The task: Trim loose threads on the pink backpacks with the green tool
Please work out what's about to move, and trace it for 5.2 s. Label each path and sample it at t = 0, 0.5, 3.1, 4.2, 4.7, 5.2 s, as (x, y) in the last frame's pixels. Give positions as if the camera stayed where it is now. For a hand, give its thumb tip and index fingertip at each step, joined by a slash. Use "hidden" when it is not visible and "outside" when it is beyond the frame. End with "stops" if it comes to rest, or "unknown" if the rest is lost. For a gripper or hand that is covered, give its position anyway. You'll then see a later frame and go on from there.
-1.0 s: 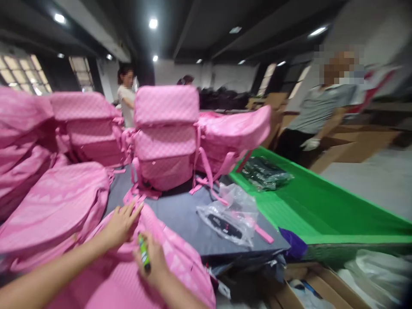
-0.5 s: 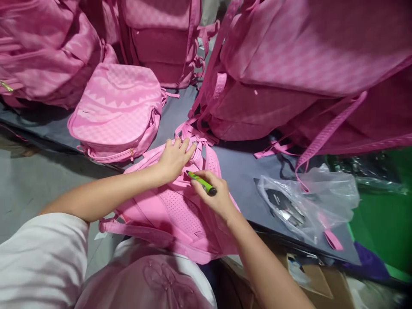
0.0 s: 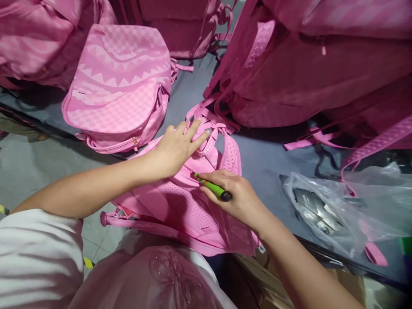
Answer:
green thread trimming tool: (212, 187) (205, 183) (205, 213) (183, 189) (180, 176) (178, 174)
pink backpack: (187, 196) (185, 196) (203, 196) (197, 199) (200, 198) (197, 196)
left hand: (186, 155)/(207, 133) (183, 150)/(202, 131) (166, 167)/(189, 128) (164, 156)/(181, 127) stops
right hand: (200, 186)/(194, 177) (195, 180)/(190, 176) (208, 199)/(214, 184) (177, 185)/(167, 179) (176, 176)/(169, 165) (174, 175)/(166, 167)

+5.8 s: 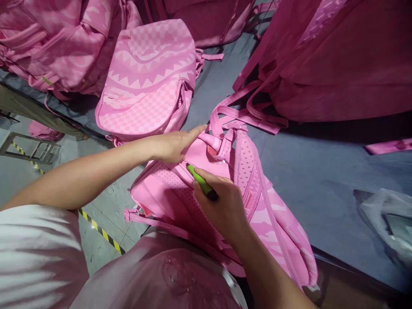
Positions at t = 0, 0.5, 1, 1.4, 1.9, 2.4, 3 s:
green thread trimming tool: (202, 182) (197, 178) (200, 177) outside outside outside outside
pink backpack: (219, 206) (216, 203) (217, 204) (196, 202) (223, 216) (199, 201) (199, 205)
left hand: (181, 157)/(205, 125) (183, 157)/(205, 125) (184, 156)/(205, 124) (186, 156)/(203, 123) (186, 160)/(204, 124) (181, 156)/(200, 122) (192, 153)/(208, 118)
right hand: (197, 181)/(187, 174) (195, 180)/(186, 168) (195, 178)/(185, 166) (376, 238)/(337, 211) outside outside outside

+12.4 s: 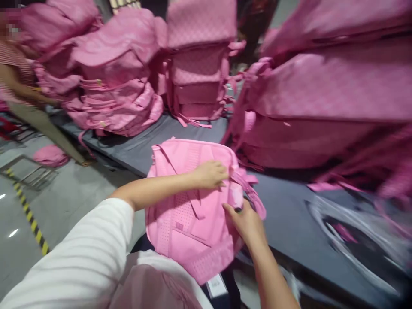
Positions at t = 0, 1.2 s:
green thread trimming tool: (238, 209) (227, 207)
pink backpack: (193, 209) (184, 184)
left hand: (228, 186)/(223, 180) (205, 182)/(203, 181)
right hand: (225, 201)/(236, 200) (215, 201)/(224, 200)

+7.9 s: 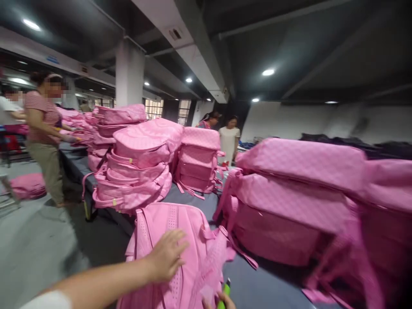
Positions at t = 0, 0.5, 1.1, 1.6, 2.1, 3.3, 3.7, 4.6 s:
green thread trimming tool: hidden hidden (201, 268) (186, 277) (183, 279) (190, 268) (184, 261) (182, 260)
pink backpack: (177, 257) (177, 259) (186, 258) (180, 277) (179, 285) (176, 283) (175, 282) (174, 278)
left hand: (183, 265)/(189, 251) (195, 260)/(195, 258) (188, 249)/(176, 243) (181, 240)/(196, 221) (179, 248)/(198, 231) (178, 246)/(193, 228) (179, 246)/(194, 228) (174, 248)/(191, 226)

